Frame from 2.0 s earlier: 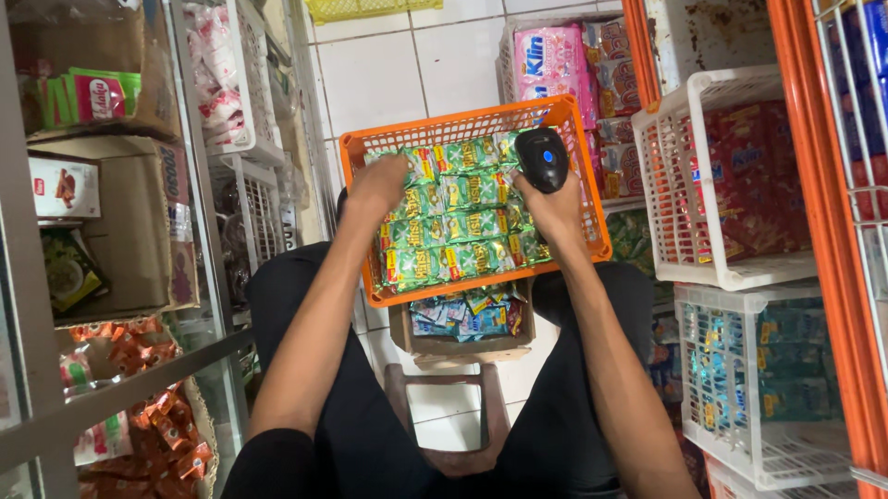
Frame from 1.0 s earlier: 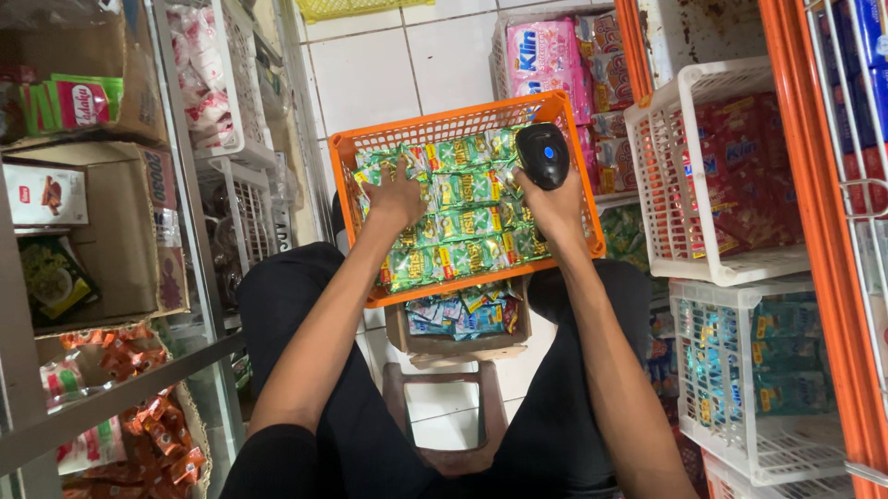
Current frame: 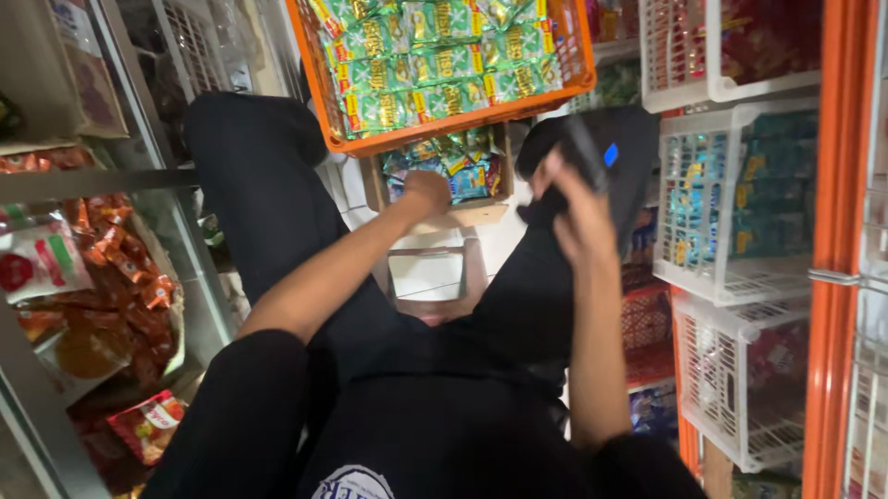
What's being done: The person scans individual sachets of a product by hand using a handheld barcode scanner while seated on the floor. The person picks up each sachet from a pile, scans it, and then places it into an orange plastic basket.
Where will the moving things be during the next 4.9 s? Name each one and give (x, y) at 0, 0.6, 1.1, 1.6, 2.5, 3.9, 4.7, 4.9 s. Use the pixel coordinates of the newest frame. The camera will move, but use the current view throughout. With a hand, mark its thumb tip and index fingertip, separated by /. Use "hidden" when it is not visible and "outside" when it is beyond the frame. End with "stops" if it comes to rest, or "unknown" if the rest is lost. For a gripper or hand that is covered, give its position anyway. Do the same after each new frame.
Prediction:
black handheld barcode scanner: (583, 159) (588, 186) (552, 169) (521, 172) (478, 202) (532, 172) (541, 159) (537, 160)
green Rinso sachet: hidden (458, 153) (460, 158) (474, 190) (387, 172) (437, 149) hidden hidden
left hand: (442, 204)/(433, 199) (454, 158)/(448, 170) (452, 182)/(455, 169) (477, 196)/(479, 175) (388, 136)/(434, 122) (442, 102)/(462, 120) (479, 169)/(479, 156) (449, 196)/(444, 181)
right hand: (550, 161)/(550, 162) (559, 185)/(566, 186) (522, 179)/(529, 178) (478, 193)/(494, 186) (450, 226)/(456, 230) (505, 178)/(509, 187) (516, 169)/(516, 171) (510, 171)/(512, 177)

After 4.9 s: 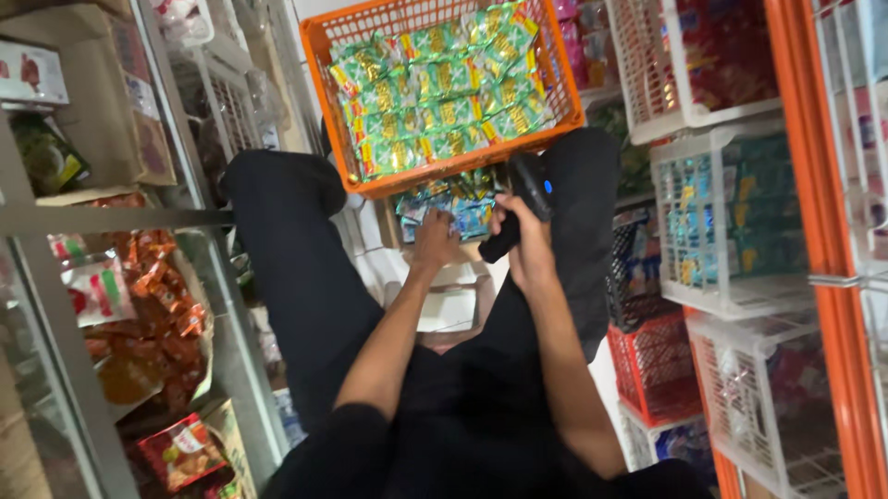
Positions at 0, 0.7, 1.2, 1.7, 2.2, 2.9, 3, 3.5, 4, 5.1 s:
black handheld barcode scanner: (527, 190) (540, 199) (530, 190) (552, 153) (489, 59) (466, 69) (477, 64) (505, 46) (525, 41) (578, 172)
green Rinso sachet: hidden hidden (478, 203) (492, 167) outside (398, 0) (406, 13) (386, 116) (386, 103) hidden
left hand: (456, 233)/(452, 220) (483, 185)/(477, 187) (477, 209)/(475, 215) (466, 215)/(459, 171) outside outside outside/(418, 8) (383, 152)/(391, 109) (401, 126)/(401, 115) (465, 212)/(458, 201)
right hand: (504, 199)/(507, 205) (517, 205)/(522, 208) (504, 195)/(508, 201) (499, 165)/(525, 156) (459, 76)/(466, 88) (439, 93)/(451, 99) (447, 86)/(458, 91) (474, 64)/(484, 69) (493, 59)/(499, 61) (555, 181)/(553, 183)

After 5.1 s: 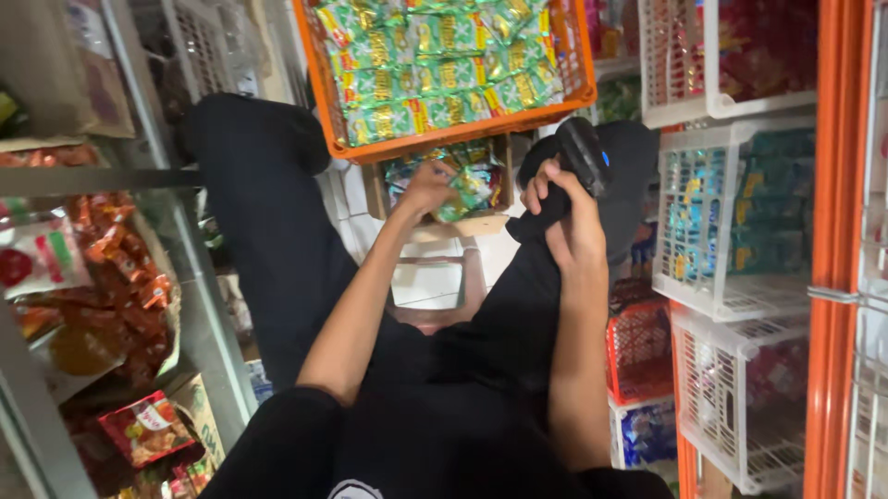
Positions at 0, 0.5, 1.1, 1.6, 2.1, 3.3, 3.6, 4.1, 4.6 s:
black handheld barcode scanner: (579, 159) (505, 173) (498, 155) (525, 130) (542, 147) (503, 148) (532, 140) (565, 137) (590, 144)
green Rinso sachet: (461, 191) (378, 77) (431, 93) (460, 132) (441, 45) hidden hidden hidden hidden
left hand: (454, 189)/(447, 176) (374, 13)/(410, 39) (435, 21)/(483, 71) (467, 80)/(482, 140) (454, 91)/(462, 50) (434, 211)/(441, 198) (434, 206)/(432, 198) (451, 184)/(443, 181) (462, 149)/(463, 160)
right hand: (553, 168)/(551, 169) (478, 197)/(480, 202) (466, 171)/(475, 193) (498, 139)/(495, 147) (521, 154)/(518, 171) (477, 158)/(483, 168) (501, 150)/(504, 160) (544, 147)/(536, 156) (570, 148)/(560, 162)

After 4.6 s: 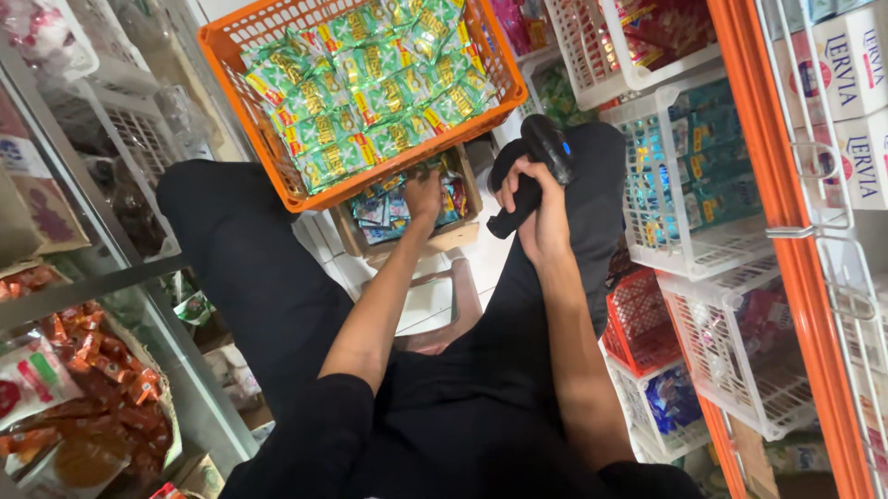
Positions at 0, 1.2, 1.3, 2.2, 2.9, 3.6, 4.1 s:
black handheld barcode scanner: (544, 152) (487, 153) (502, 157) (405, 209) (443, 180) (467, 170) (475, 159)
green Rinso sachet: hidden (411, 174) (416, 162) (326, 129) (385, 198) (350, 121) (330, 138)
left hand: (434, 169)/(438, 179) (379, 191)/(370, 147) (367, 168)/(352, 130) (291, 130)/(314, 106) (385, 167)/(392, 168) (337, 130)/(331, 107) (342, 145)/(337, 135)
right hand: (526, 161)/(521, 175) (441, 192)/(462, 170) (445, 180)/(468, 165) (380, 230)/(394, 236) (408, 202)/(421, 188) (428, 183)/(434, 172) (440, 172)/(443, 172)

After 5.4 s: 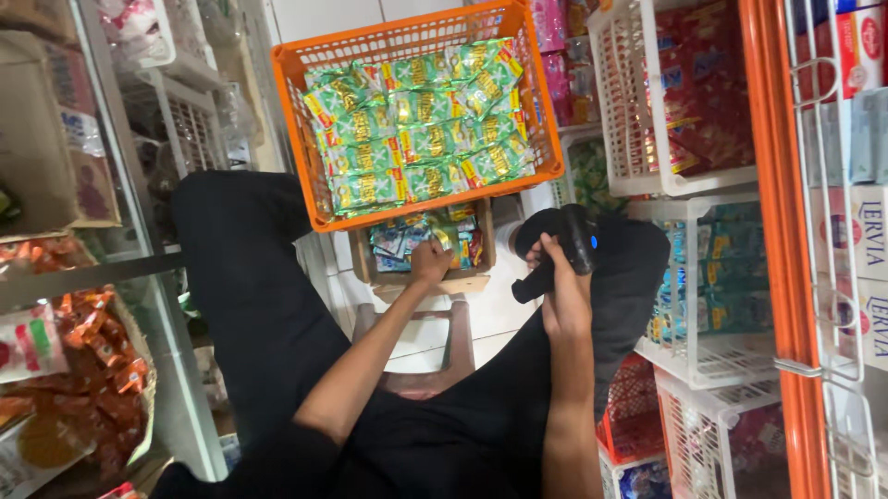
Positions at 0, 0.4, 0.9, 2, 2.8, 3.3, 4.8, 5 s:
black handheld barcode scanner: (573, 243) (550, 247) (489, 247) (433, 263) (474, 239) (490, 234) (509, 243) (512, 254)
green Rinso sachet: (443, 243) (455, 252) (429, 249) (370, 227) (417, 203) (482, 100) hidden hidden
left hand: (452, 246)/(441, 254) (458, 265)/(461, 233) (378, 229)/(402, 213) (343, 209)/(371, 214) (419, 204)/(393, 173) (486, 109)/(489, 85) (449, 272)/(442, 263) (442, 248)/(439, 239)
right hand: (545, 240)/(549, 238) (518, 248)/(523, 245) (438, 269)/(460, 253) (401, 275)/(406, 258) (441, 245)/(461, 235) (460, 239)/(468, 239) (481, 244)/(487, 242) (483, 257)/(488, 255)

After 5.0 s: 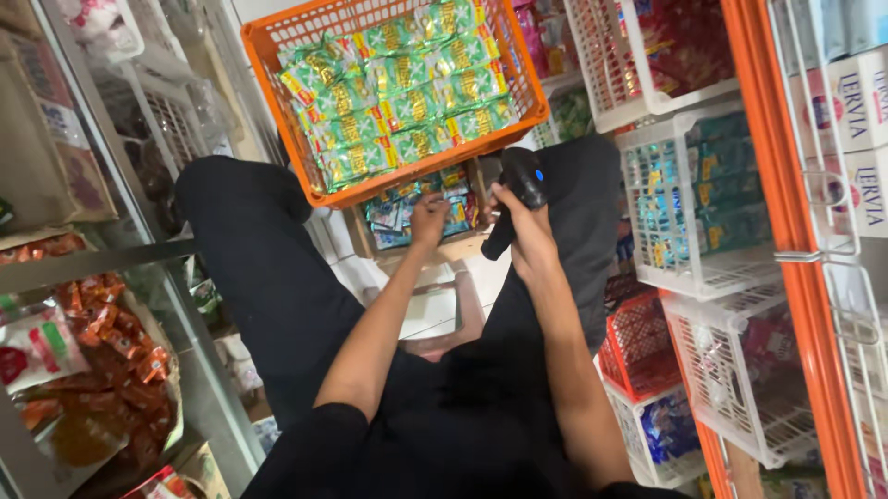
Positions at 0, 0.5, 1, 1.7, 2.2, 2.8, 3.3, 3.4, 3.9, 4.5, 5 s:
black handheld barcode scanner: (522, 180) (503, 180) (494, 176) (505, 170) (527, 168) (522, 169) (455, 200) (451, 195) (454, 194) (488, 167) (461, 81)
green Rinso sachet: hidden hidden (442, 187) (465, 197) (477, 161) (453, 150) (375, 111) (378, 112) (393, 121) (424, 139) (400, 135)
left hand: (449, 203)/(444, 196) (458, 183)/(435, 173) (454, 198)/(443, 206) (461, 216)/(453, 215) (439, 195)/(453, 168) (454, 173)/(427, 121) (385, 109)/(400, 88) (386, 112)/(402, 93) (393, 122)/(393, 137) (424, 138)/(423, 135) (341, 86)/(360, 80)
right hand: (494, 188)/(499, 187) (480, 192)/(481, 200) (470, 190)/(475, 199) (479, 181)/(493, 181) (503, 164)/(498, 151) (476, 182)/(498, 184) (436, 219)/(443, 205) (432, 217)/(441, 205) (433, 213)/(444, 204) (461, 175)/(462, 155) (421, 114)/(441, 100)

